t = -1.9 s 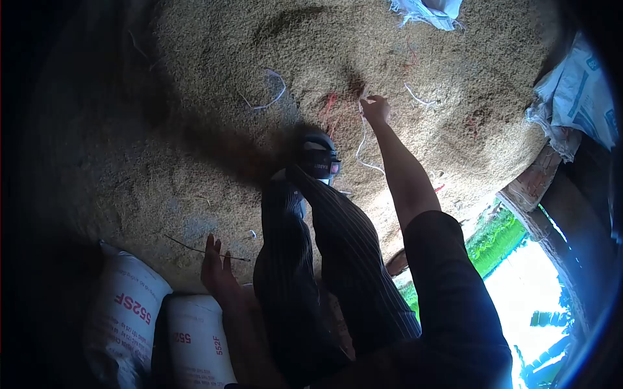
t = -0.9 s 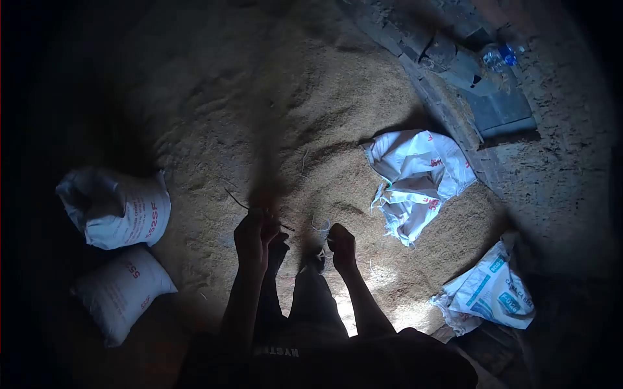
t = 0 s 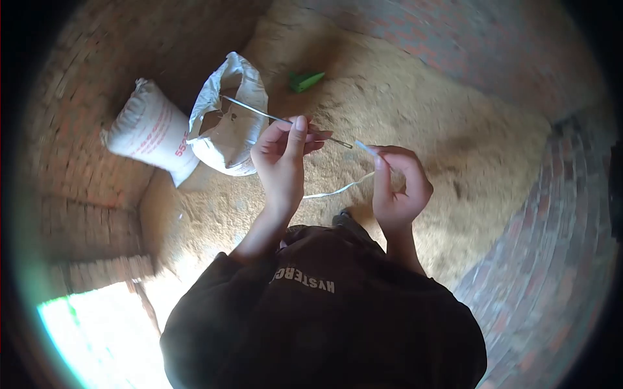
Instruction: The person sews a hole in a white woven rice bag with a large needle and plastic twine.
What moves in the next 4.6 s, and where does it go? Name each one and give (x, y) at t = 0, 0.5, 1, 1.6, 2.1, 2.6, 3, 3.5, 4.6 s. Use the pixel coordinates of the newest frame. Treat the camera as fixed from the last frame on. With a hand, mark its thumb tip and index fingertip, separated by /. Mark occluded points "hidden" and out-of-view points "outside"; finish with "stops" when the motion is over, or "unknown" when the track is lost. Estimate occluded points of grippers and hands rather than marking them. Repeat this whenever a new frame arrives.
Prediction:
large metal needle: (284, 121) (335, 51) (330, 1) outside (350, 19) (309, 12) (283, 11) (275, 21) hidden
white plastic twine: (349, 186) (403, 91) (377, 16) (386, 25) (379, 35) (315, 20) (289, 15) (281, 31) (223, 51)
left hand: (299, 121)/(309, 124) (350, 49)/(351, 56) (343, 0)/(343, 8) (361, 2)/(356, 4) (369, 28)/(367, 24) (313, 23)/(311, 23) (277, 20)/(280, 22) (291, 47)/(291, 54) (247, 43)/(253, 48)
right hand: (370, 160)/(375, 157) (388, 73)/(400, 74) (366, 17)/(373, 16) (371, 15)/(372, 14) (364, 29)/(358, 31) (311, 15)/(311, 16) (292, 9)/(296, 11) (287, 22)/(288, 21) (220, 41)/(224, 37)

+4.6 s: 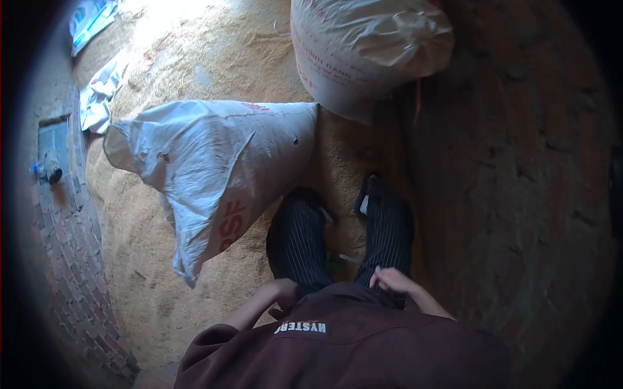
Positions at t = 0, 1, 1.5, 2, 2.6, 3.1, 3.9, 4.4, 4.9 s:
large metal needle: hidden (315, 153) (312, 153) (312, 151) (306, 151) (301, 152) (299, 149) (299, 150) (300, 145)
white plastic twine: (348, 259) (340, 144) (341, 144) (342, 145) (338, 151) (331, 156) (326, 157) (328, 160) (328, 162)
left hand: (298, 300)/(290, 293) (299, 146)/(299, 144) (299, 144)/(299, 144) (299, 144)/(299, 144) (300, 141)/(300, 141) stops
right hand: (374, 274)/(371, 284) (323, 154)/(320, 152) (322, 155)/(320, 154) (322, 153)/(320, 153) (311, 157)/(312, 163) (307, 159)/(305, 164) (303, 154)/(302, 161) (305, 157)/(302, 164) (303, 150)/(301, 157)

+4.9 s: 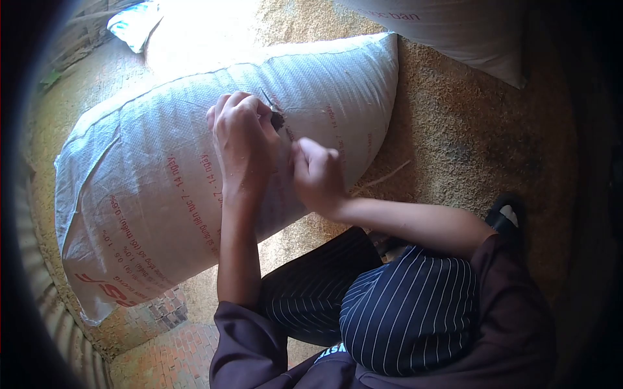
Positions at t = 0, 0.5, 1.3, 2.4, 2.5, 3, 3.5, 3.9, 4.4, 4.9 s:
large metal needle: (286, 129) (262, 108) (247, 58) (287, 121) (274, 137) (268, 112) (222, 31) (262, 27) (573, 60) hidden
white plastic twine: (382, 178) (325, 165) (314, 147) (315, 154) (313, 172) (260, 146) (264, 166) (253, 166) (304, 110) (351, 129)
left hand: (263, 112)/(264, 114) (206, 113)/(206, 92) (267, 160)/(257, 139) (304, 141)/(327, 141) (297, 153)/(320, 159) (292, 157)/(307, 157) (318, 162)/(330, 159) (314, 160)/(326, 153) (296, 134)/(313, 123) (298, 123)/(311, 110)
right hand: (294, 141)/(297, 161) (249, 98)/(272, 101) outside/(228, 5) (355, 72)/(333, 98) (330, 156)/(318, 147) (391, 74)/(353, 105) unknown

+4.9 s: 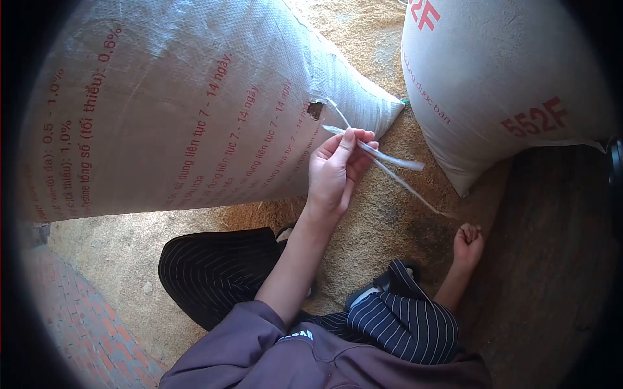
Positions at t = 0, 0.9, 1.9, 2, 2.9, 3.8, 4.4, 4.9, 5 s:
white plastic twine: (385, 167) (336, 166) (357, 127) (358, 129) (338, 130) (343, 138) (332, 115) (332, 110) (336, 106)
left hand: (346, 131)/(362, 131) (324, 143)/(343, 151) (325, 114)/(339, 110) (327, 112)/(338, 107) (350, 136)/(353, 126) (356, 164)/(359, 170) (332, 120)/(336, 115) (341, 121)/(346, 118) (349, 125)/(349, 119)
right hand: (480, 225)/(480, 230) (336, 112)/(332, 126) (378, 154)/(382, 165) (377, 154)/(381, 157) (351, 138)/(345, 137) (337, 113)/(338, 119) (333, 105)/(338, 111) (338, 105)/(332, 88) (339, 106)/(332, 92)

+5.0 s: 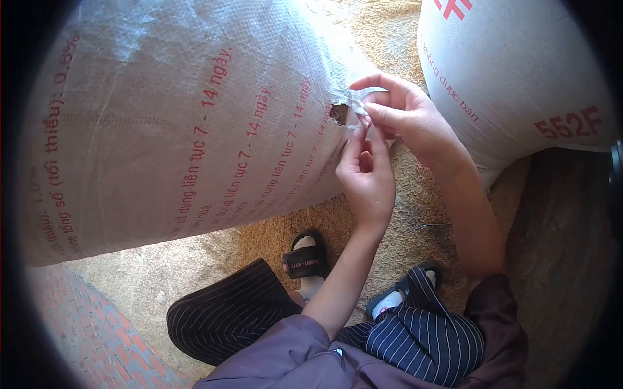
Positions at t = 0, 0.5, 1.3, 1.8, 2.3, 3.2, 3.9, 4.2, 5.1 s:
large metal needle: (426, 226) (426, 226) hidden hidden hidden hidden (435, 226) (430, 231) (453, 76)
white plastic twine: (360, 107) (360, 113) (350, 129) (349, 132) (344, 126) (339, 113) (234, 124) (279, 245) (368, 190)
left hand: (376, 129)/(374, 122) (389, 145)/(384, 147) (347, 164)/(350, 184) (335, 166)/(341, 183) (327, 168)/(331, 187) (258, 100)/(296, 107) unknown
right hand: (366, 107)/(354, 90) (369, 96)/(368, 102) (349, 53)/(350, 69) (362, 51)/(364, 67) (345, 42)/(351, 59) (431, 120)/(429, 113) (437, 224)/(438, 220) (440, 228)/(442, 227) (416, 70)/(402, 80)

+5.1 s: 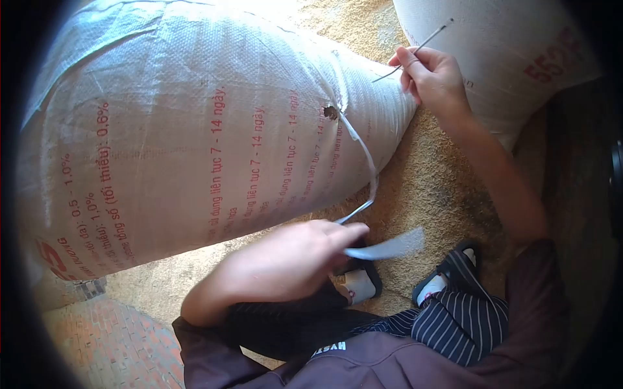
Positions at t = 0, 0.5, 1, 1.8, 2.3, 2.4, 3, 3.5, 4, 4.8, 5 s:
large metal needle: (417, 50) (307, 49) (325, 74) (354, 121) (351, 49) (354, 58) (369, 122) (334, 137) (353, 110) (362, 90) (352, 99)
white plastic twine: (372, 175) (353, 125) (349, 120) (351, 112) (344, 101) (346, 109) (341, 118) (336, 118) (337, 115) stops
left hand: (332, 254)/(353, 221) (370, 135)/(358, 126) (358, 121)/(359, 111) (341, 113)/(352, 100) (341, 116)/(356, 108) (340, 117)/(361, 113) (347, 124)/(350, 110) (355, 132)/(352, 115) (335, 118)/(361, 117) (349, 121)/(347, 102) (347, 119)/(345, 101)
right hand: (393, 54)/(385, 67) (304, 75)/(313, 77) (357, 136)/(356, 134) (364, 122)/(364, 117) (346, 58)/(345, 61) (337, 57)/(336, 53) (354, 103)/(346, 117) (350, 132)/(345, 125) (362, 123)/(363, 121) (355, 109)/(360, 103) (352, 114)/(354, 113)

